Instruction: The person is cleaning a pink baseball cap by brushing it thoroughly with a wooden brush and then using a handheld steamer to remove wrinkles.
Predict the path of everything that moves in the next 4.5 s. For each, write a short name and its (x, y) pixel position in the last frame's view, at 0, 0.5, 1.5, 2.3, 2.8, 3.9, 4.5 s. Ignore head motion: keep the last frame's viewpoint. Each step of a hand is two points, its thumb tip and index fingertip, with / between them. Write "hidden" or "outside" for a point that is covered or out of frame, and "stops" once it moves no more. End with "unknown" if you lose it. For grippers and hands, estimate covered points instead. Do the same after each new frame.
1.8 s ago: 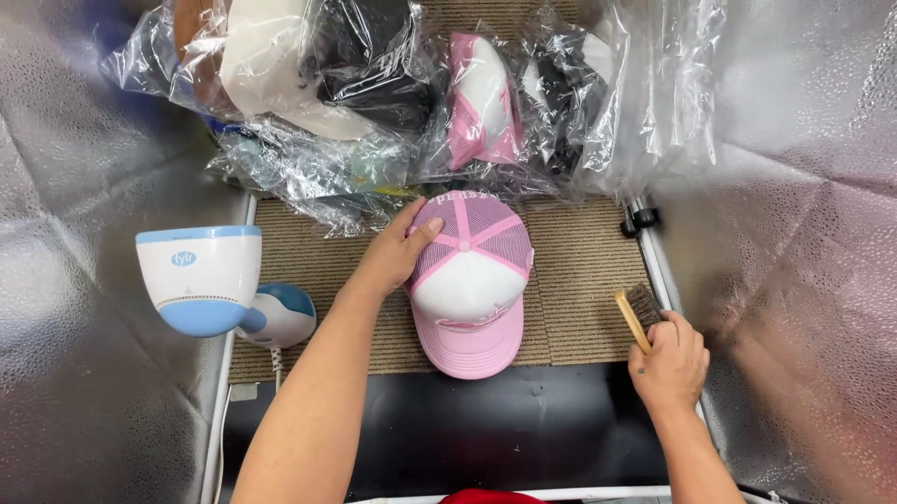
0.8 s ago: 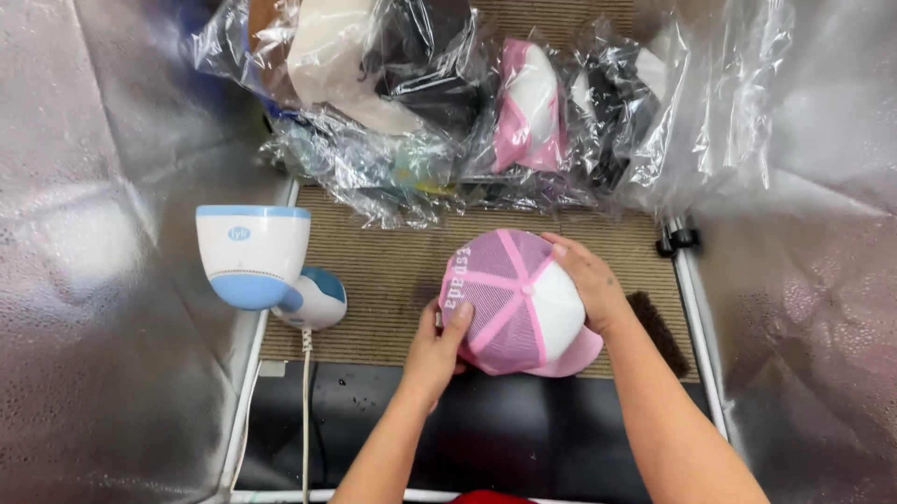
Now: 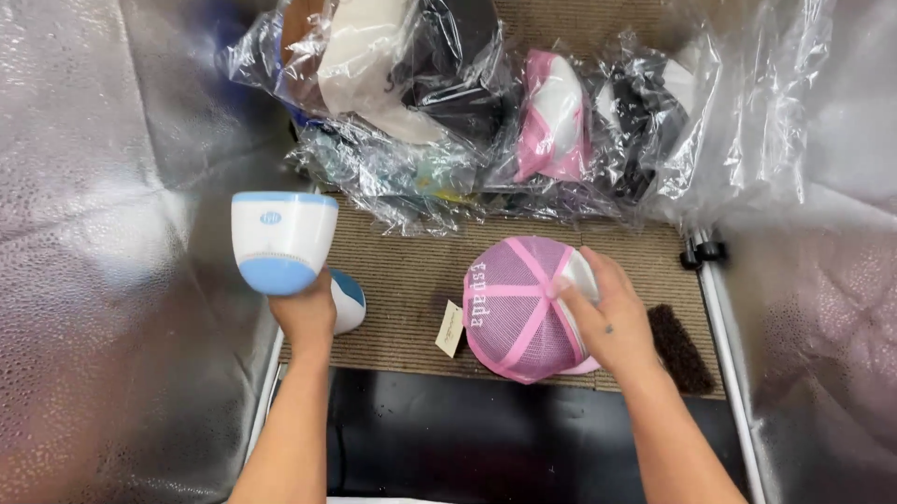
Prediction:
pink and white mesh baseball cap: (533, 308) (519, 316) (520, 314) (521, 314) (520, 313) (517, 319) (527, 313)
white and blue handheld steamer: (292, 258) (400, 261) (425, 207) (426, 210) (434, 219) (409, 246) (479, 176)
left hand: (323, 284)/(288, 273) (438, 277)/(402, 228) (460, 218)/(459, 209) (468, 221)/(460, 208) (476, 221)/(470, 211) (458, 237)/(443, 237) (534, 218)/(524, 208)
right hand: (558, 284)/(584, 251) (518, 313)/(576, 258) (520, 311)/(583, 259) (520, 308)/(596, 253) (519, 308)/(595, 251) (518, 316)/(590, 255) (515, 333)/(600, 261)

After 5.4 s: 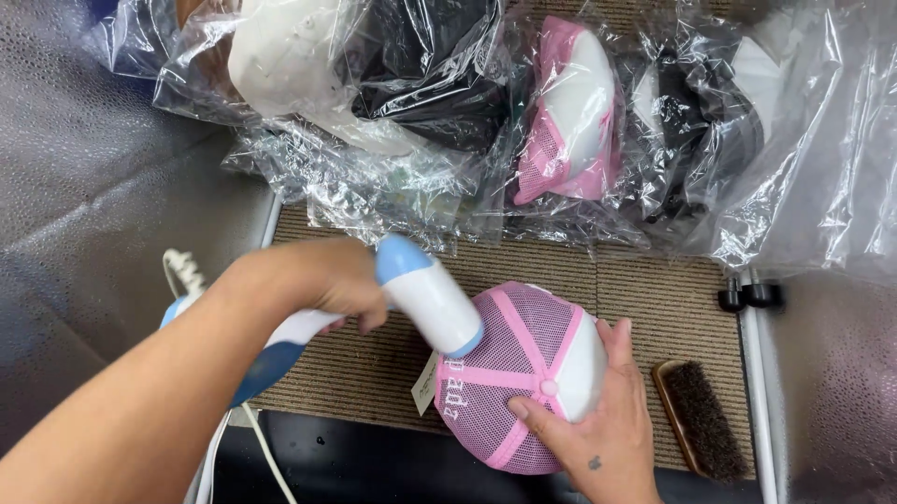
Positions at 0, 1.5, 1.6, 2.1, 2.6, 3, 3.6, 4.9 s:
pink and white mesh baseball cap: (521, 378) (562, 399) (562, 398) (525, 364) (528, 363) (523, 365) (548, 392) (527, 353)
white and blue handheld steamer: (322, 315) (398, 412) (398, 409) (414, 502) outside (400, 503) (368, 436) (410, 492)
left hand: (359, 328)/(348, 329) (464, 393)/(455, 347) (467, 395)/(455, 347) (441, 501)/(404, 460) (437, 474)/(438, 466) (421, 469)/(417, 467) (429, 410)/(425, 389) (441, 495)/(388, 451)
right hand: (512, 405)/(616, 325) (553, 309)/(557, 270) (557, 310)/(559, 273) (548, 313)/(558, 275) (551, 314)/(562, 276) (546, 314)/(558, 276) (542, 309)/(548, 273) (546, 311)/(553, 267)

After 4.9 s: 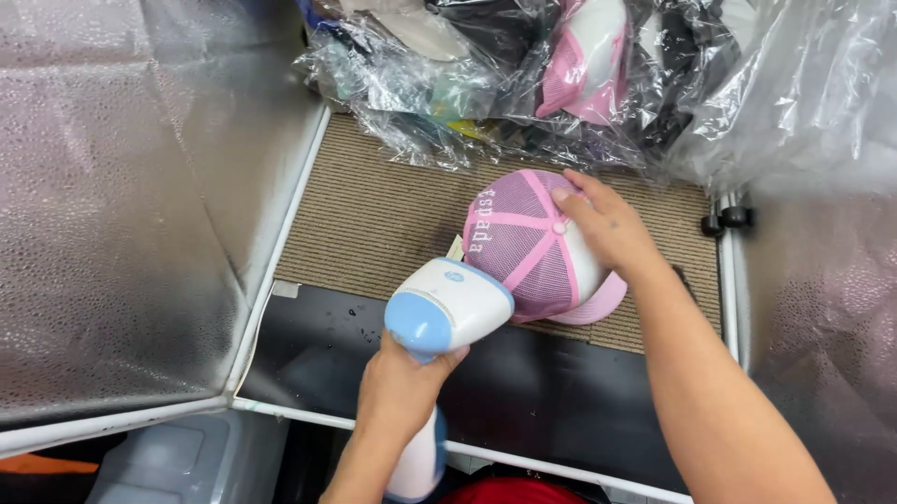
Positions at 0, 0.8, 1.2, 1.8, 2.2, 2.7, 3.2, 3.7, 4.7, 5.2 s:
pink and white mesh baseball cap: (540, 246) (538, 251) (535, 253) (543, 252) (545, 255) (545, 253) (548, 256) stops
white and blue handheld steamer: (432, 357) (428, 356) (467, 363) (470, 367) (468, 360) (472, 361) (447, 339) (405, 254) (414, 173) (387, 265)
left hand: (460, 354)/(412, 328) (440, 316)/(437, 318) (462, 315)/(469, 327) (472, 323)/(479, 337) (471, 326)/(476, 340) (475, 325)/(477, 337) (451, 284)/(456, 301) (470, 258)/(448, 228) (459, 179)/(440, 166) (420, 253)/(405, 249)
right hand: (561, 201)/(567, 176) (556, 181)/(585, 153) (551, 182)/(573, 164) (553, 182)/(573, 164) (555, 184)/(574, 167) (555, 183)/(574, 166) (554, 185)/(573, 168) (554, 179)/(567, 168) (561, 184)/(567, 176) (566, 186)/(571, 177)

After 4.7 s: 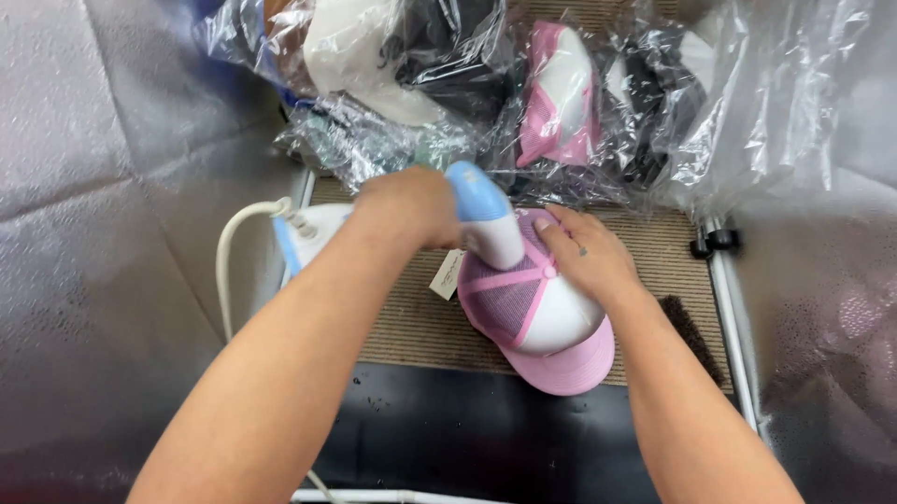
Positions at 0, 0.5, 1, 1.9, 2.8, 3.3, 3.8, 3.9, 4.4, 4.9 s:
pink and white mesh baseball cap: (537, 300) (542, 298) (533, 294) (535, 310) (524, 318) (527, 320) (553, 341) (545, 339) (537, 333) (546, 339)
white and blue handheld steamer: (399, 227) (382, 315) (388, 329) (441, 399) (408, 247) (458, 224) (521, 226) (514, 223) (491, 219) (516, 220)
left hand: (444, 229)/(425, 216) (413, 301)/(399, 296) (404, 299)/(400, 290) (460, 417)/(461, 387) (457, 248)/(445, 232) (502, 225)/(492, 214) (583, 233)/(578, 221) (574, 227)/(572, 222) (562, 236)/(543, 211) (592, 243)/(584, 216)
right hand: (544, 222)/(550, 210) (550, 223)/(554, 211) (596, 231)/(615, 214) (586, 243)/(584, 220) (568, 265)/(562, 243) (532, 313)/(631, 266) (534, 310)/(652, 272) (537, 312)/(658, 270) (534, 313)/(650, 278) (542, 314)/(662, 283)

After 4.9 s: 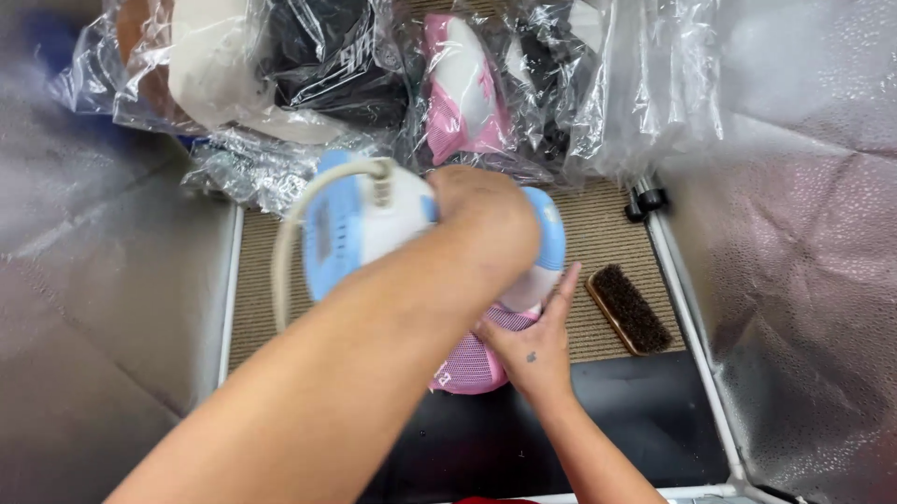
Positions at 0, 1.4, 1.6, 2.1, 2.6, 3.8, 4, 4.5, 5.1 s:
pink and white mesh baseball cap: (479, 339) (456, 321) (466, 316) (470, 316) (472, 324) (470, 337) (475, 336) (472, 328) (469, 326)
white and blue handheld steamer: (421, 228) (303, 288) (302, 312) (311, 395) (327, 384) (331, 275) (301, 319) (229, 406) (204, 315)
left hand: (497, 237)/(489, 210) (358, 275)/(355, 267) (355, 283)/(342, 276) (343, 375)/(332, 348) (358, 363)/(366, 349) (391, 286)/(383, 268) (359, 308)/(359, 301) (278, 371)/(274, 342) (261, 305)/(225, 302)
right hand: (466, 317)/(580, 260) (469, 298)/(492, 239) (464, 272)/(498, 241) (469, 271)/(500, 240) (470, 278)/(498, 248) (494, 265)/(488, 252) (493, 265)/(484, 252) stops

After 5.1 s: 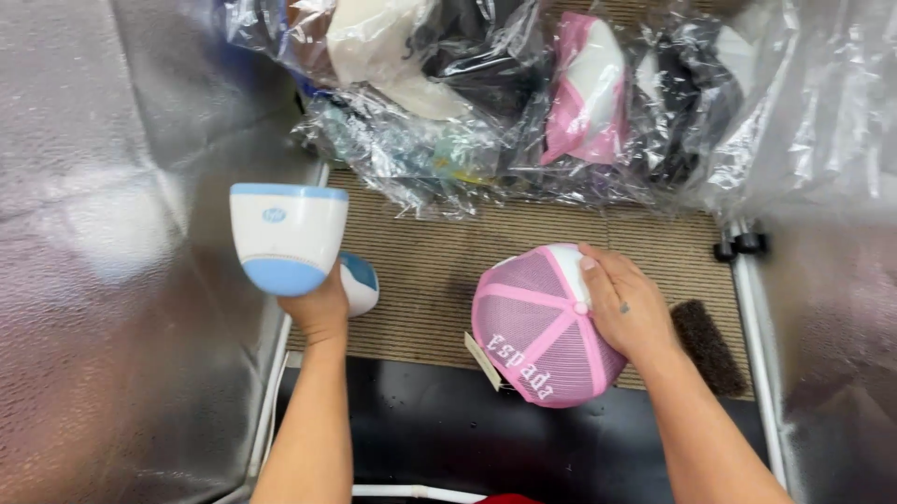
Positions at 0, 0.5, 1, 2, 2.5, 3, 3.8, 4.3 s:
pink and white mesh baseball cap: (548, 323) (547, 322) (552, 310) (535, 312) (535, 321) (524, 324) (529, 330) (532, 334)
white and blue handheld steamer: (300, 252) (316, 260) stops
wooden bristle brush: (708, 347) (708, 347) (708, 347) (714, 334) (677, 354) (641, 260) (617, 255) (587, 273)
left hand: (349, 256)/(317, 244) (476, 413)/(447, 378) (493, 296)/(470, 258) (505, 392)/(495, 369) (504, 402)/(487, 373) (502, 407)/(488, 379) (507, 409)/(489, 388) (512, 409)/(496, 390)
right hand: (589, 262)/(580, 252) (574, 256)/(555, 229) (620, 300)/(632, 272) (771, 371)/(754, 344) (687, 361)/(693, 336) (638, 288)/(650, 256) (617, 288)/(629, 260) (594, 310)/(588, 279)

